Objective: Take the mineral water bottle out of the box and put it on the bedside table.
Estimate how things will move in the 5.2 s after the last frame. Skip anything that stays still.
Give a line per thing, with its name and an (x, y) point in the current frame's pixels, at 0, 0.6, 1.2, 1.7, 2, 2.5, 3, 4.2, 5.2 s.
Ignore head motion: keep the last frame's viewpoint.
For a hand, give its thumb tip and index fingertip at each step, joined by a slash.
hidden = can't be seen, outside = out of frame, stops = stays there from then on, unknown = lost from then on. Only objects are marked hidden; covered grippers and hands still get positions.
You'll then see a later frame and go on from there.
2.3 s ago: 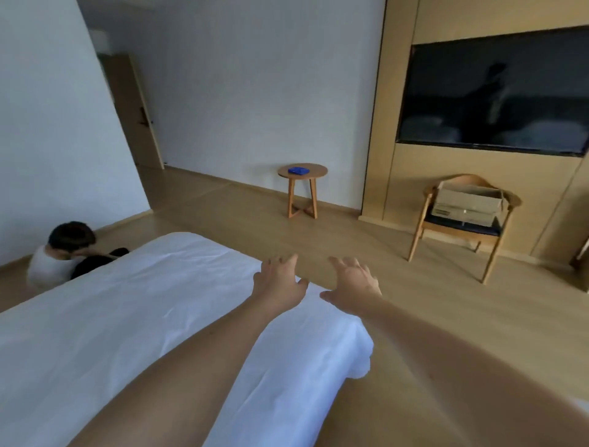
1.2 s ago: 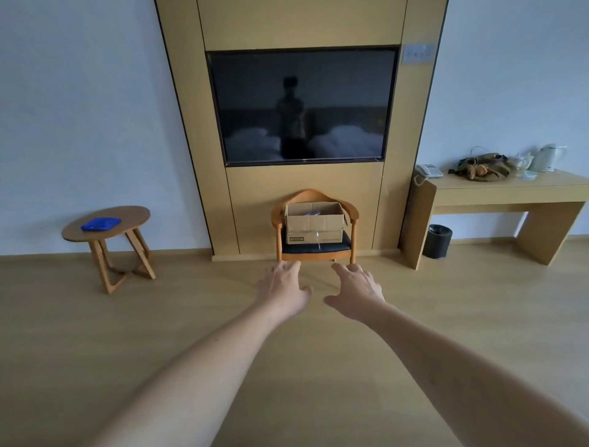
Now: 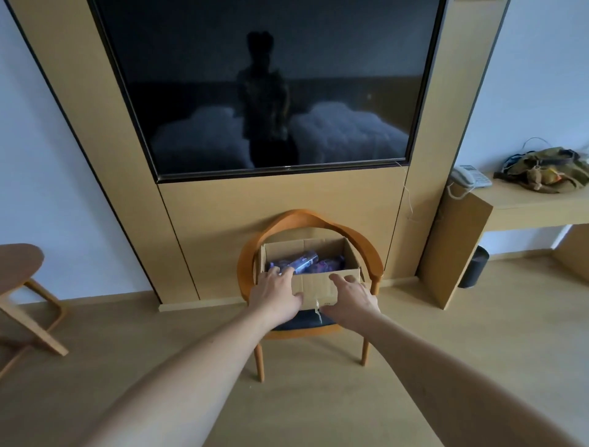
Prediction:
white-capped water bottle: (299, 264) (299, 264) (299, 264) (299, 264) (303, 267) (295, 255) (302, 202) (396, 175) hidden
white-capped water bottle: hidden (305, 273) (305, 273) (305, 273) (306, 273) (322, 255) (322, 200) (411, 183) hidden
left hand: (302, 291)/(293, 269) (298, 246)/(290, 236) (296, 253)/(290, 250) (306, 266)/(295, 260) (305, 271)/(297, 265) (304, 254)/(296, 254) (306, 195)/(306, 200) (414, 160)/(412, 163) unknown
right hand: (319, 308)/(328, 275) (312, 259)/(318, 243) (304, 266)/(310, 262) (303, 278)/(302, 277) (306, 278)/(306, 279) (320, 262)/(322, 261) (317, 193)/(310, 206) (410, 162)/(413, 179) unknown

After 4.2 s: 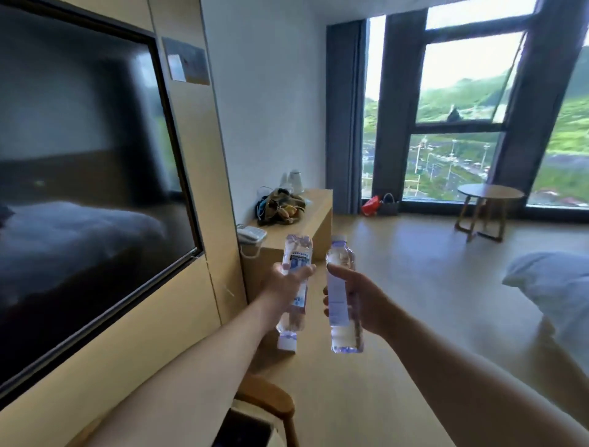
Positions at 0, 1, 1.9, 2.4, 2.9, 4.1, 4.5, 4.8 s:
white-capped water bottle: (294, 290) outside hidden hidden hidden hidden hidden hidden
white-capped water bottle: (343, 297) outside hidden hidden hidden hidden hidden hidden
left hand: (314, 264)/(295, 264) outside unknown
right hand: (324, 272)/(325, 286) outside unknown

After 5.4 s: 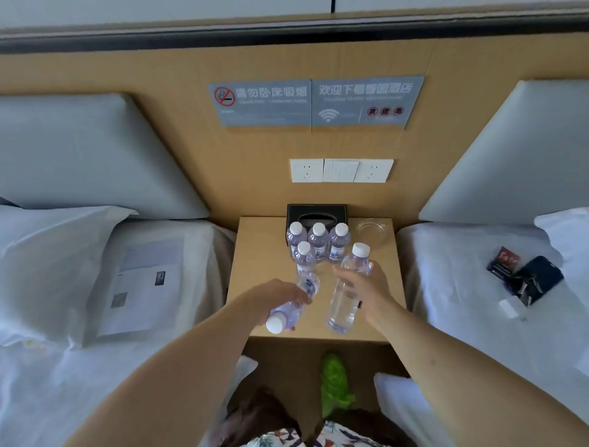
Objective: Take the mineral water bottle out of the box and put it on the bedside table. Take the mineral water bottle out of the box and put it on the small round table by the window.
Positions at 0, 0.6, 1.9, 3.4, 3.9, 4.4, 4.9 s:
white-capped water bottle: (294, 302) (296, 299) (316, 279) (306, 288) hidden hidden hidden
white-capped water bottle: (349, 288) (332, 271) (327, 255) hidden hidden hidden hidden
left hand: (307, 312)/(300, 308) (310, 296)/(302, 297) (305, 273)/(310, 275) (388, 241)/(383, 232) outside unknown
right hand: (330, 268)/(346, 263) (327, 256)/(339, 259) (309, 281)/(312, 272) (393, 269)/(419, 259) outside unknown

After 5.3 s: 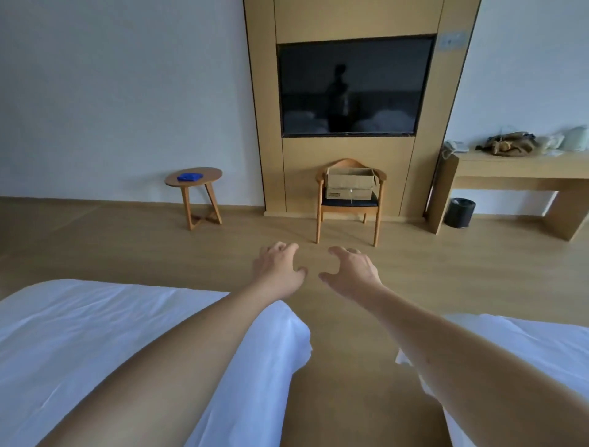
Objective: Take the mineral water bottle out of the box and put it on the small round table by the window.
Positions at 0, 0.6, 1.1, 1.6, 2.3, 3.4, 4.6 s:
left hand: (305, 266)/(296, 247) (356, 198)/(350, 185) (351, 174)/(348, 165) (349, 157)/(345, 152) (355, 151)/(353, 149) (351, 164)/(346, 165) (346, 185)/(346, 186)
right hand: (318, 273)/(329, 249) (363, 204)/(372, 190) (355, 176)/(365, 168) (357, 160)/(363, 156) (360, 153)/(365, 150) (357, 166)/(359, 168) (359, 184)/(355, 183)

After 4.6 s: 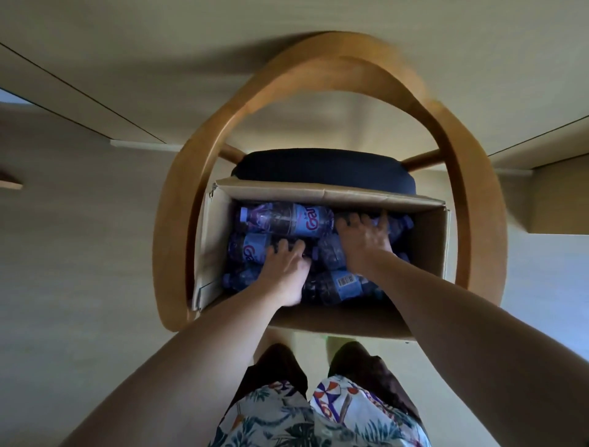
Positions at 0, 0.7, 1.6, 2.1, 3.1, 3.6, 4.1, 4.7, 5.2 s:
blue-capped water bottle: (262, 279) (266, 280) (309, 205) outside hidden hidden hidden hidden hidden
blue-capped water bottle: (362, 240) (354, 245) (421, 219) outside hidden hidden hidden hidden hidden
left hand: (292, 287)/(299, 265) (286, 286)/(304, 264) (339, 220)/(328, 128) unknown
right hand: (352, 260)/(340, 222) (343, 266)/(338, 226) (388, 222)/(417, 187) unknown

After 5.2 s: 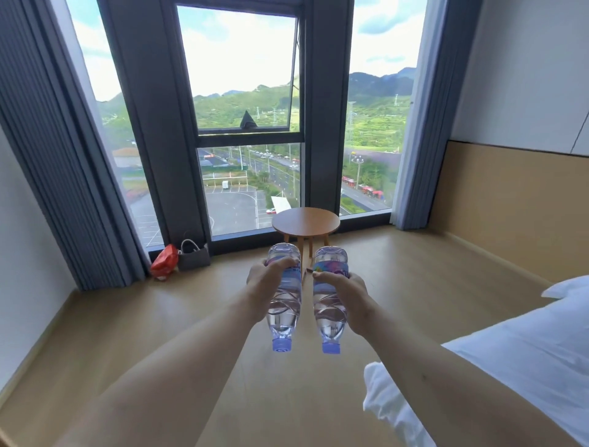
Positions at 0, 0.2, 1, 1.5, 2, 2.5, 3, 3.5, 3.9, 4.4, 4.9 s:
blue-capped water bottle: (283, 295) (280, 260) (277, 209) (281, 192) (282, 184) (290, 187) (294, 196) stops
blue-capped water bottle: (330, 298) (316, 260) (298, 209) (298, 193) (295, 184) (304, 189) (308, 199) (302, 203) stops
left hand: (298, 259)/(288, 264) (292, 231)/(284, 236) (284, 194)/(281, 199) (286, 180)/(285, 185) (287, 177)/(287, 183) (296, 184)/(294, 189) (294, 197)/(292, 196) (291, 201)/(293, 203) (291, 203)/(294, 203) (294, 204)/(295, 202) (293, 199)/(294, 197)
right hand: (311, 274)/(319, 273) (301, 243)/(307, 245) (290, 198)/(293, 203) (292, 183)/(297, 190) (290, 180)/(292, 185) (300, 186)/(302, 190) (308, 198)/(310, 199) (303, 202)/(302, 202) stops

